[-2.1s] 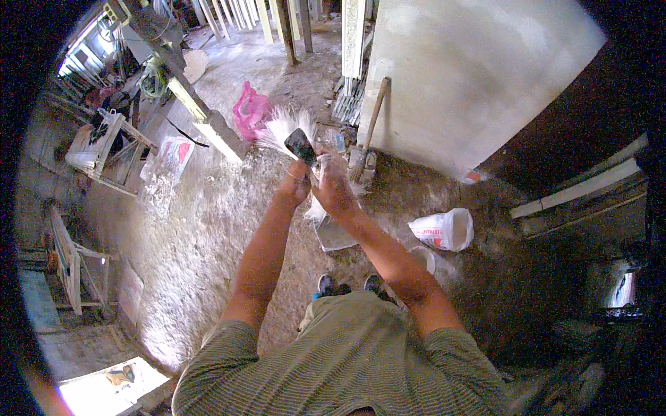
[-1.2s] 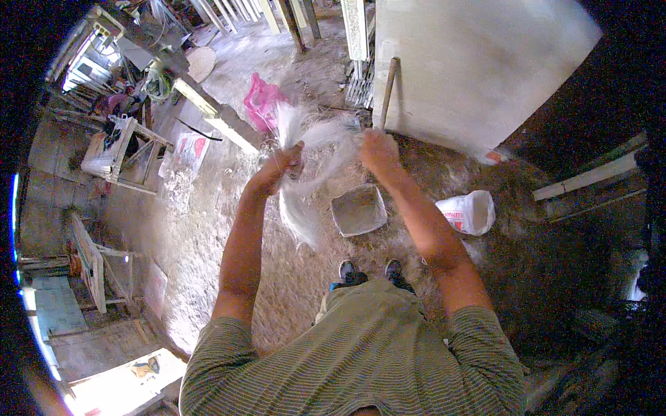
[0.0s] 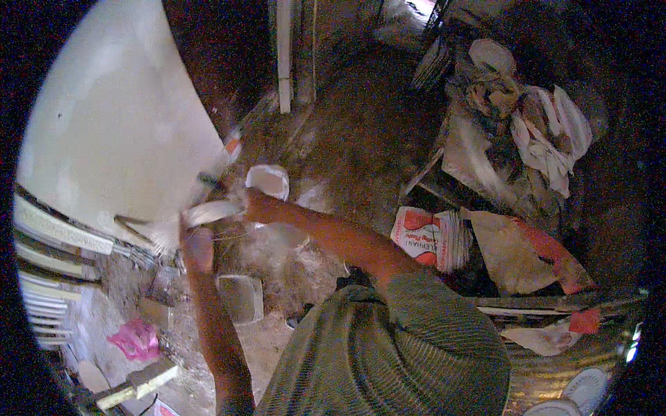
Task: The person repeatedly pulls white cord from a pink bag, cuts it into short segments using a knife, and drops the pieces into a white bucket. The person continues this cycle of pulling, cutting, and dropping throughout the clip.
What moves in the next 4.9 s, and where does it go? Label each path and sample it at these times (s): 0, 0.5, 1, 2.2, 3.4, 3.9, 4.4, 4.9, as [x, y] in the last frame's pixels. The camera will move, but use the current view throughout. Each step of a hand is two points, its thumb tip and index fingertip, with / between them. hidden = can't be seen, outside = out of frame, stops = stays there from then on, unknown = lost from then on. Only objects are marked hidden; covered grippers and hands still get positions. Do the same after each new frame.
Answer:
dark-bladed knife: [212, 183] hidden hidden [196, 244] [203, 326] [194, 317] [187, 321] [175, 311]
short bundle of white fibers: [198, 216] [478, 117] [477, 154] hidden hidden hidden hidden hidden
long looped hank of white fiber cord: hidden hidden hidden hidden [143, 343] [142, 341] [136, 336] [118, 333]
left hand: [185, 218]/[194, 210] [398, 121]/[402, 118] [236, 274]/[240, 269] outside [146, 336]/[147, 336] [143, 331]/[145, 330] [140, 330]/[143, 332] [118, 329]/[121, 329]
right hand: [237, 221]/[232, 196] [477, 114]/[482, 102] [488, 157]/[493, 153] [204, 259]/[198, 250] [202, 332]/[205, 327] [192, 324]/[196, 318] [185, 325]/[190, 320] [174, 316]/[178, 312]

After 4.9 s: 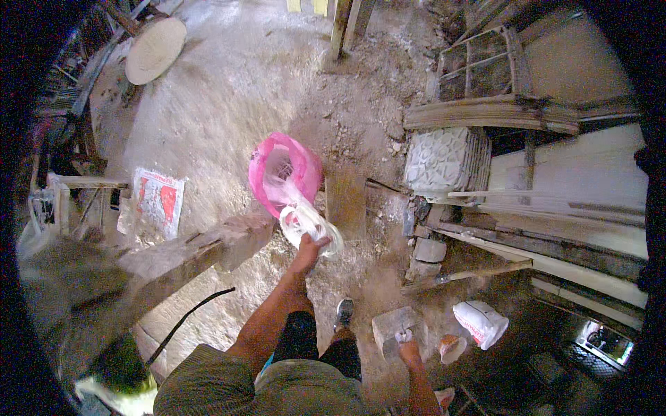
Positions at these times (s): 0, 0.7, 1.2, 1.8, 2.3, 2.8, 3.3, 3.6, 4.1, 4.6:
dark-bladed knife: [403, 332] [421, 330] [381, 331] [224, 369] [219, 381] outside outside outside [212, 389] [203, 396]
long looped hank of white fiber cord: [306, 224] [283, 357] outside outside outside outside outside outside outside outside
left hand: [327, 239]/[319, 229] [255, 372]/[260, 362] outside unknown
right hand: [399, 338]/[402, 335] [418, 337]/[419, 333] [379, 338]/[381, 333] [248, 369]/[225, 366] [241, 391]/[231, 370] outside outside outside [237, 412]/[213, 388] [220, 412]/[201, 391]

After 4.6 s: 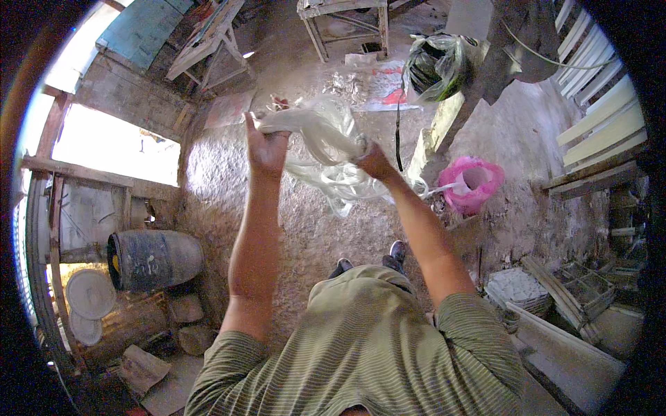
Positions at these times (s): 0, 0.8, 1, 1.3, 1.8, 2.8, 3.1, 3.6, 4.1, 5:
dark-bladed knife: [361, 146] [342, 115] [323, 135] [334, 141] [411, 214] [409, 164] [406, 132] [445, 157] [474, 159] [558, 125]
long looped hank of white fiber cord: [321, 140] [366, 183] [365, 191] [348, 179] [328, 163] [351, 170] [389, 159] [411, 174] [383, 171] [353, 170]
left hand: [247, 115]/[262, 112] [309, 172]/[327, 185] [331, 165]/[358, 172] [313, 138]/[329, 139] [256, 117]/[269, 125] [383, 175]/[374, 148] [399, 164]/[401, 154] [419, 156]/[420, 150] [385, 132]/[377, 148] [302, 123]/[309, 120]
right hand: [345, 162]/[358, 145] [356, 154]/[366, 140] [338, 165]/[346, 151] [352, 165]/[357, 155] [406, 235]/[408, 233] [360, 173]/[364, 153] [392, 167]/[406, 145] [449, 166]/[467, 146] [459, 191]/[468, 184] [541, 150]/[547, 142]

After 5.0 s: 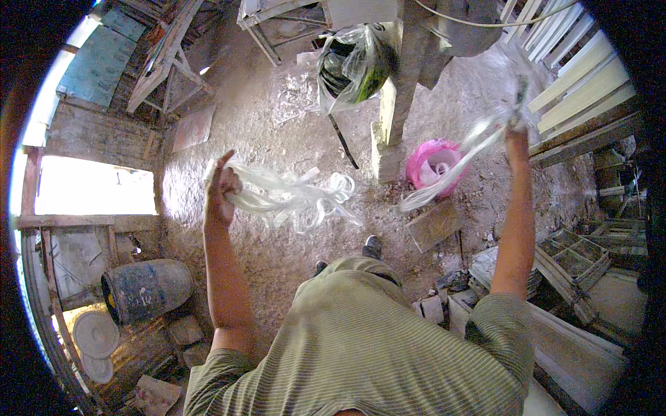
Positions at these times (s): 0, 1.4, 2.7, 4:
dark-bladed knife: [519, 97] [383, 238] outside outside
long looped hank of white fiber cord: [281, 194] [258, 221] [286, 408] [287, 408]
left hand: [220, 162]/[232, 153] [199, 147]/[210, 164] [301, 415]/outside [300, 411]/outside
right hand: [502, 127]/[510, 116] [352, 250]/[363, 242] outside outside

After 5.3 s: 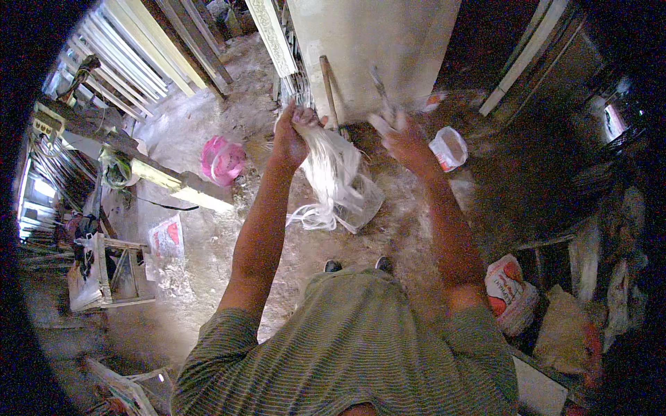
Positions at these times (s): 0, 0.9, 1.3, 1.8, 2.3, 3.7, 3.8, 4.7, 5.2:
dark-bladed knife: [380, 88] [362, 186] [363, 185] [372, 186] [384, 194] [421, 198] [419, 198] [432, 175] [332, 74]
long looped hank of white fiber cord: [331, 172] [308, 173] [311, 162] [314, 151] [319, 155] [278, 150] [279, 150] [272, 162] [293, 154]
left hand: [291, 101]/[294, 119] [253, 102]/[259, 107] [257, 90]/[261, 101] [252, 74]/[257, 85] [248, 85]/[256, 93] [207, 72]/[213, 81] [208, 72]/[216, 77] [276, 70]/[259, 82] [303, 105]/[290, 112]
right hand: [378, 138]/[372, 121] [363, 196]/[365, 195] [367, 201]/[371, 189] [373, 198]/[380, 190] [395, 203]/[395, 196] [413, 205]/[416, 200] [411, 204]/[415, 199] [421, 178]/[431, 172] [324, 106]/[336, 87]

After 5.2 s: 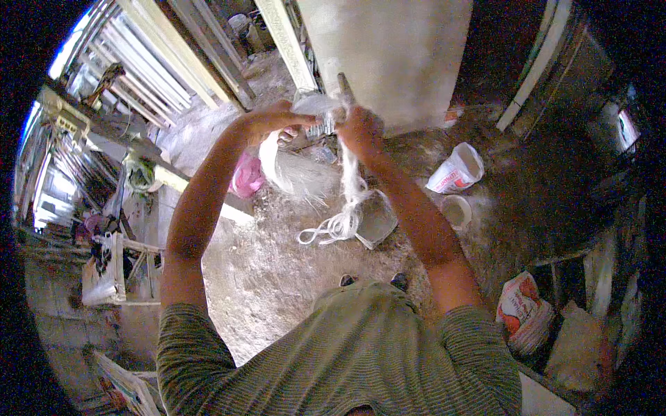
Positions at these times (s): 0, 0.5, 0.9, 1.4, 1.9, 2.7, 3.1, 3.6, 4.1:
dark-bladed knife: [344, 92] [331, 63] [307, 53] [379, 60] [406, 135] [396, 157] [477, 149] [395, 149] [415, 147]
long looped hank of white fiber cord: [307, 166] [311, 150] [313, 145] [330, 157] [345, 181] [345, 184] [330, 194] [360, 178] [382, 183]
left hand: [316, 120]/[305, 127] [296, 99]/[294, 95] [316, 105]/[325, 87] [355, 97]/[354, 116] [384, 150]/[376, 147] [360, 168]/[356, 165] [340, 170]/[332, 161] [367, 160]/[346, 150] [369, 142]/[366, 143]
right hand: [337, 123]/[348, 104] [320, 69]/[333, 60] [310, 56]/[318, 56] [370, 76]/[384, 67] [419, 148]/[426, 136] [402, 161]/[409, 158] [469, 152]/[482, 150] [407, 157]/[415, 155] [409, 168]/[411, 163]

